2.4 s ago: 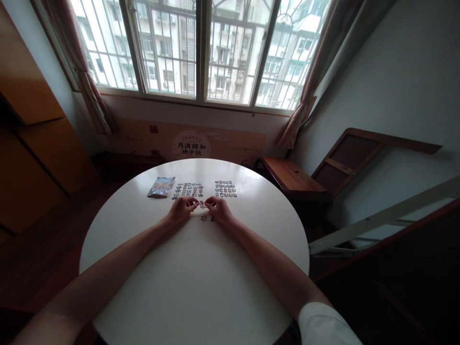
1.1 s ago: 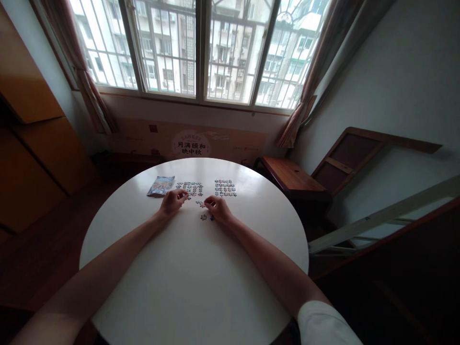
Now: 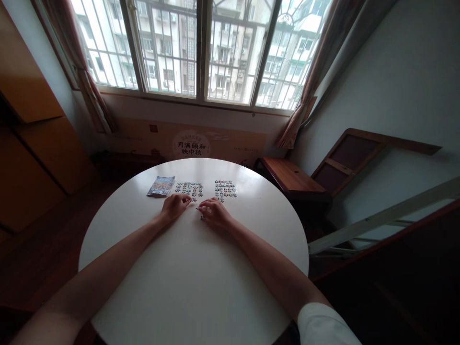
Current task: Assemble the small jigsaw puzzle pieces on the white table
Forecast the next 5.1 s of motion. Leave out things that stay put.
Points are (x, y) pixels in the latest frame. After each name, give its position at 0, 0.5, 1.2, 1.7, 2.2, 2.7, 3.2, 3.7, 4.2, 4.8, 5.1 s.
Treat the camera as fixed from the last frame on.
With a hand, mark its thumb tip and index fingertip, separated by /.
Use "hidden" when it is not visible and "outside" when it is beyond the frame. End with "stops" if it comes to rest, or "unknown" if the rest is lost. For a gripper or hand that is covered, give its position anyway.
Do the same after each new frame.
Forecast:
left hand: (192, 201)/(191, 201) (191, 203)/(192, 202) (193, 210)/(196, 205) (197, 209)/(195, 201) (199, 209)/(197, 201) (200, 208)/(196, 201) (200, 209)/(196, 202) (200, 208)/(196, 202) stops

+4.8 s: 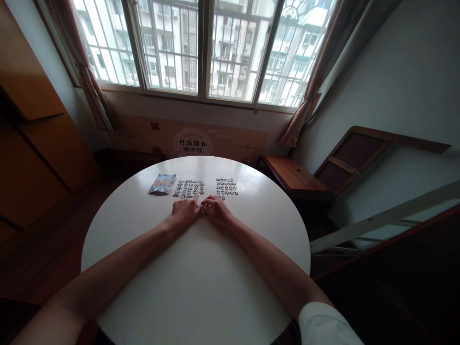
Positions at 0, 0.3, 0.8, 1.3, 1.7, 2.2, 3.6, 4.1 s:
left hand: (199, 205)/(197, 197) (199, 205)/(197, 199) (201, 209)/(203, 201) (201, 207)/(202, 205) (202, 207)/(200, 206) (201, 209)/(199, 208) (202, 203)/(201, 201) (202, 202)/(202, 202)

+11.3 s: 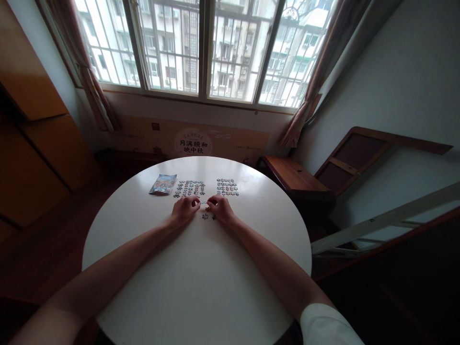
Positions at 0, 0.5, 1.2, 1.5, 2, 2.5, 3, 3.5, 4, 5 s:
blue-toned jigsaw piece: (203, 202) (204, 201) (205, 201) (205, 201) (205, 200) (206, 199) (206, 199) (206, 201) (204, 203) (231, 196)
right hand: (208, 203)/(207, 204) (208, 203)/(206, 203) (209, 201)/(207, 203) (209, 201)/(208, 203) (209, 200)/(208, 202) (210, 199)/(209, 202) (210, 198)/(209, 202) (210, 199)/(208, 202) (209, 202)/(206, 202) (235, 196)/(232, 198)

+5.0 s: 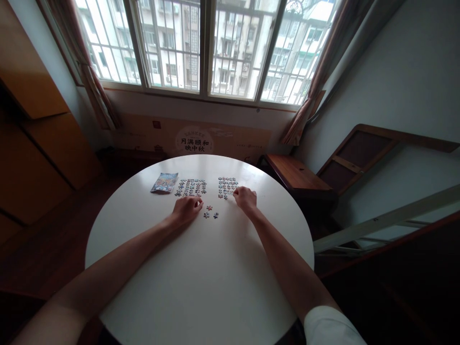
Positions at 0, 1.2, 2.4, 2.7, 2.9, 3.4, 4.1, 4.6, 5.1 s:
right hand: (236, 194)/(234, 197) (235, 200)/(232, 195) (232, 198)/(231, 196) (232, 199)/(231, 196) (232, 199)/(231, 196) (223, 198)/(221, 194) (211, 209)/(210, 207) (208, 201)/(210, 201) (209, 201)/(209, 201)

